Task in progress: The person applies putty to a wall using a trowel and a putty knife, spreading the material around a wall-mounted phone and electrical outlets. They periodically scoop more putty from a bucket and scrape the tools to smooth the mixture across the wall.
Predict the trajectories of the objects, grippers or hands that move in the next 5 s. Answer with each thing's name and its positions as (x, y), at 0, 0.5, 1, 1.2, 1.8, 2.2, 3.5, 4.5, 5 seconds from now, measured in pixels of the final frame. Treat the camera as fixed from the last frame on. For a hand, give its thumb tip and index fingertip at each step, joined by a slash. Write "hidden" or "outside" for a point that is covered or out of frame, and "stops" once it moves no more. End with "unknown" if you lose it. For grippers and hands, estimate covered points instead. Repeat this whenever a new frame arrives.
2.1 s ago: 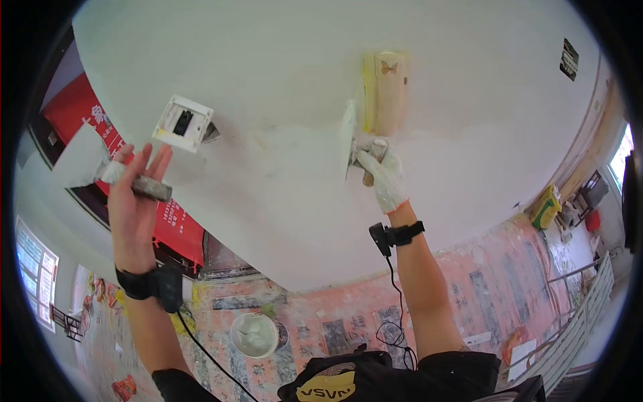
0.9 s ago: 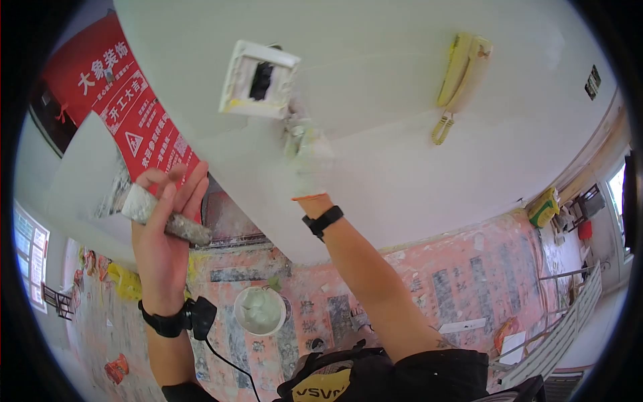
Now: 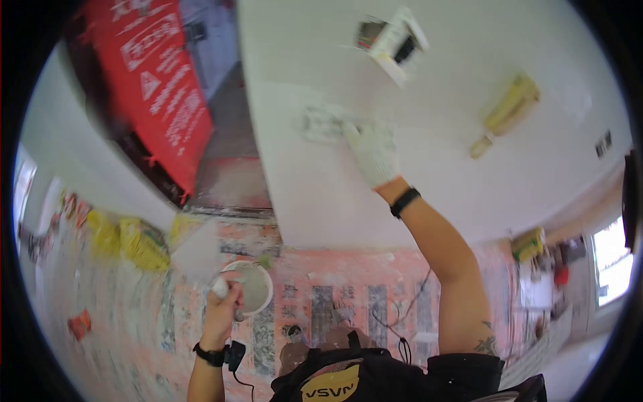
rectangular plastering trowel: (340, 128) (342, 198) (314, 228) (319, 223) (364, 244) (388, 228) (397, 264) (491, 107) (460, 89)
wide putty knife: (206, 266) (297, 304) (318, 354) (314, 345) (304, 334) (322, 291) (346, 263) (355, 230) (295, 241)
left hand: (239, 285)/(242, 279) (324, 338)/(312, 336) (358, 374)/(339, 365) (353, 369)/(336, 360) (335, 368)/(321, 357) (321, 335)/(305, 334) (312, 276)/(317, 260) (368, 269)/(356, 272) (313, 275)/(303, 276)
right hand: (355, 140)/(348, 126) (357, 201)/(337, 192) (331, 227)/(299, 229) (339, 216)/(311, 215) (387, 233)/(362, 219) (404, 228)/(396, 206) (397, 246)/(376, 245) (494, 114)/(488, 124) (463, 92)/(454, 102)

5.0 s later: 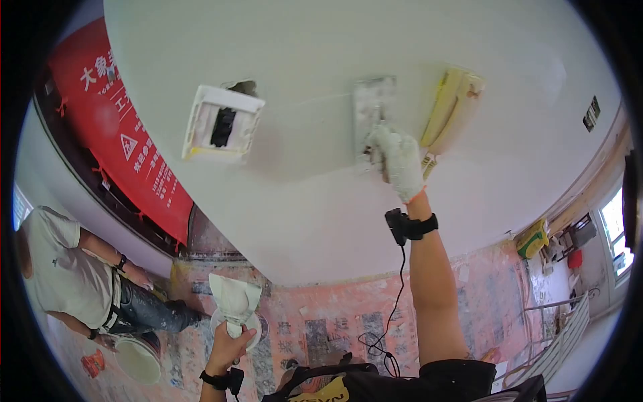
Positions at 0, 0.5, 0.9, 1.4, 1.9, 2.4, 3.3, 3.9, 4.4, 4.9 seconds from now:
rectangular plastering trowel: (375, 125) (231, 196) (230, 154) (203, 206) (406, 130) (249, 158) (187, 151) (190, 132) (161, 211) (280, 297)
wide putty knife: (235, 304) (214, 326) (198, 336) (194, 340) (241, 309) (217, 310) (162, 321) (169, 316) (176, 312) (252, 295)
left hand: (253, 332)/(245, 333) (233, 350)/(225, 351) (217, 359)/(211, 360) (216, 362)/(212, 363) (261, 337)/(252, 337) (232, 336)/(225, 337) (177, 345)/(172, 345) (184, 340)/(178, 340) (190, 339)/(184, 338) (239, 307)/(237, 298)
right hand: (378, 128)/(370, 142) (230, 202)/(240, 195) (226, 160)/(234, 175) (212, 209)/(210, 214) (421, 139)/(407, 152) (252, 168)/(257, 176) (179, 163)/(191, 161) (194, 130)/(191, 148) (161, 210)/(172, 199) (279, 289)/(266, 290)

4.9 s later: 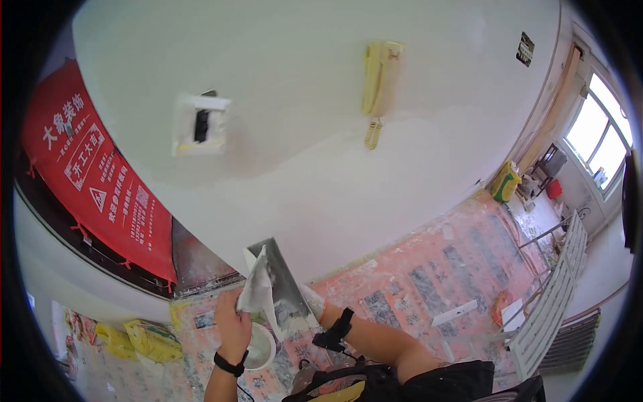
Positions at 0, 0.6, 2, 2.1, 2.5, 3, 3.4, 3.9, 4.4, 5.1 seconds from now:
rectangular plastering trowel: (281, 286) (370, 176) (252, 194) (312, 167) (347, 132) (173, 209) (314, 236) (457, 184) (428, 151) (388, 122)
wide putty knife: (255, 288) (276, 285) (209, 367) (216, 360) (243, 339) (222, 360) (244, 329) (352, 182) (368, 161) (369, 155)
coiled yellow phone cord: (373, 135) (373, 135) (373, 135) (373, 135) (373, 135) (373, 135) (373, 135) (373, 135) (385, 134) (388, 130)
left hand: (246, 305)/(242, 295) (272, 307)/(271, 295) (223, 382)/(224, 377) (230, 374)/(231, 370) (255, 354)/(256, 347) (239, 373)/(238, 368) (254, 339)/(255, 336) (373, 169)/(374, 167) (389, 148)/(389, 142) (387, 145)/(386, 138)
right hand: (278, 278)/(266, 284) (378, 174)/(377, 184) (258, 202)/(256, 210) (315, 173)/(311, 185) (350, 139)/(345, 151) (178, 219)/(172, 204) (306, 236)/(293, 227) (458, 191)/(450, 181) (433, 160)/(428, 151) (391, 133)/(390, 132)

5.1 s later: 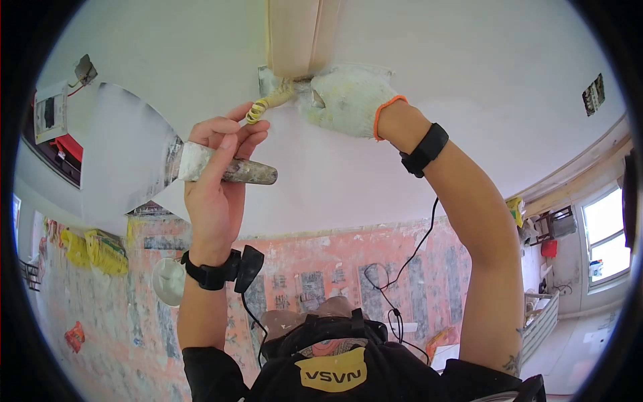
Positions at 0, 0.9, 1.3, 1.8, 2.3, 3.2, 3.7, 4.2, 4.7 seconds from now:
rectangular plastering trowel: (320, 87) (405, 107) (314, 120) (314, 99) (294, 134) (363, 84) (444, 132) (266, 130) (371, 117)
wide putty knife: (161, 159) (142, 158) (145, 169) (143, 175) (141, 181) (145, 169) (148, 166) (143, 174) (160, 171)
left hand: (226, 136)/(234, 121) (213, 134)/(221, 120) (211, 139)/(219, 122) unknown
right hand: (314, 107)/(325, 105) (406, 118)/(403, 123) (310, 135)/(297, 117) (303, 120)/(323, 114) (297, 146)/(304, 143) (340, 112)/(350, 97) (453, 138)/(443, 143) (270, 146)/(261, 123) (342, 150)/(348, 141)

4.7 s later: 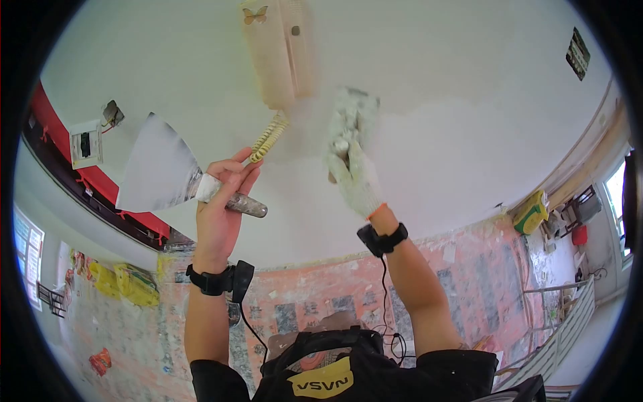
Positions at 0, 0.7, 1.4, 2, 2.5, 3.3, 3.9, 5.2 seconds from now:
rectangular plastering trowel: (351, 129) (379, 95) (360, 132) (188, 173) (155, 238) (292, 276) (465, 144) (484, 123)
wide putty knife: (181, 179) (188, 174) (190, 175) (135, 209) (137, 278) (277, 276) (242, 284) (219, 315)
coiled yellow phone cord: (268, 138) (268, 137) (276, 133) (281, 128) stops
left hand: (235, 175)/(239, 165) (243, 170)/(246, 161) (239, 167)/(243, 160) (178, 221)/(183, 218) (149, 297)/(147, 297) (251, 282)/(253, 266) (236, 307)/(236, 297) (219, 335)/(223, 329)
right hand: (330, 161)/(336, 153) (363, 119)/(364, 113) (367, 139)/(362, 149) (189, 201)/(189, 199) (157, 231)/(159, 221) (291, 270)/(277, 271) (481, 142)/(471, 155) (473, 129)/(483, 118)

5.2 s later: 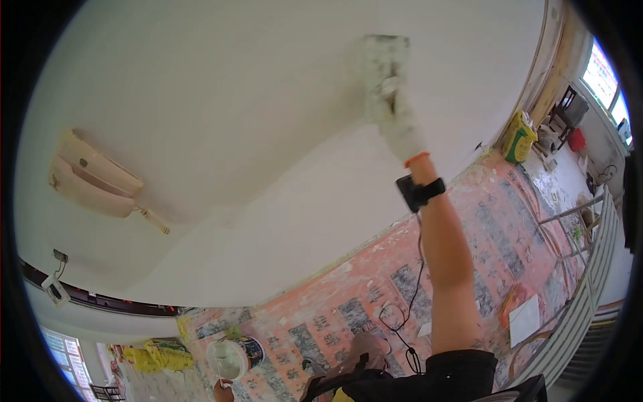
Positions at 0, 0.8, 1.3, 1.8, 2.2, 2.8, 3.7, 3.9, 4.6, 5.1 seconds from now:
rectangular plastering trowel: (387, 80) (203, 235) (207, 305) (240, 373) (277, 330) (367, 114) (136, 281) (122, 299) (224, 215) (412, 111)
wide putty knife: (221, 370) (233, 368) (215, 361) (193, 371) (247, 335) (224, 392) outside outside outside (231, 385)
left hand: (227, 387)/(229, 380) (241, 385)/(242, 380) (230, 387)/(229, 383) (204, 391)/(200, 380) (218, 345)/(217, 331) outside outside outside outside (238, 398)/(238, 393)
right hand: (372, 98)/(384, 74) (206, 245)/(206, 238) (204, 309)/(202, 296) (232, 363)/(229, 356) (278, 319)/(266, 321) (381, 114)/(377, 129) (136, 288)/(135, 278) (121, 306)/(118, 293) (217, 238)/(229, 215) (414, 111)/(404, 121)

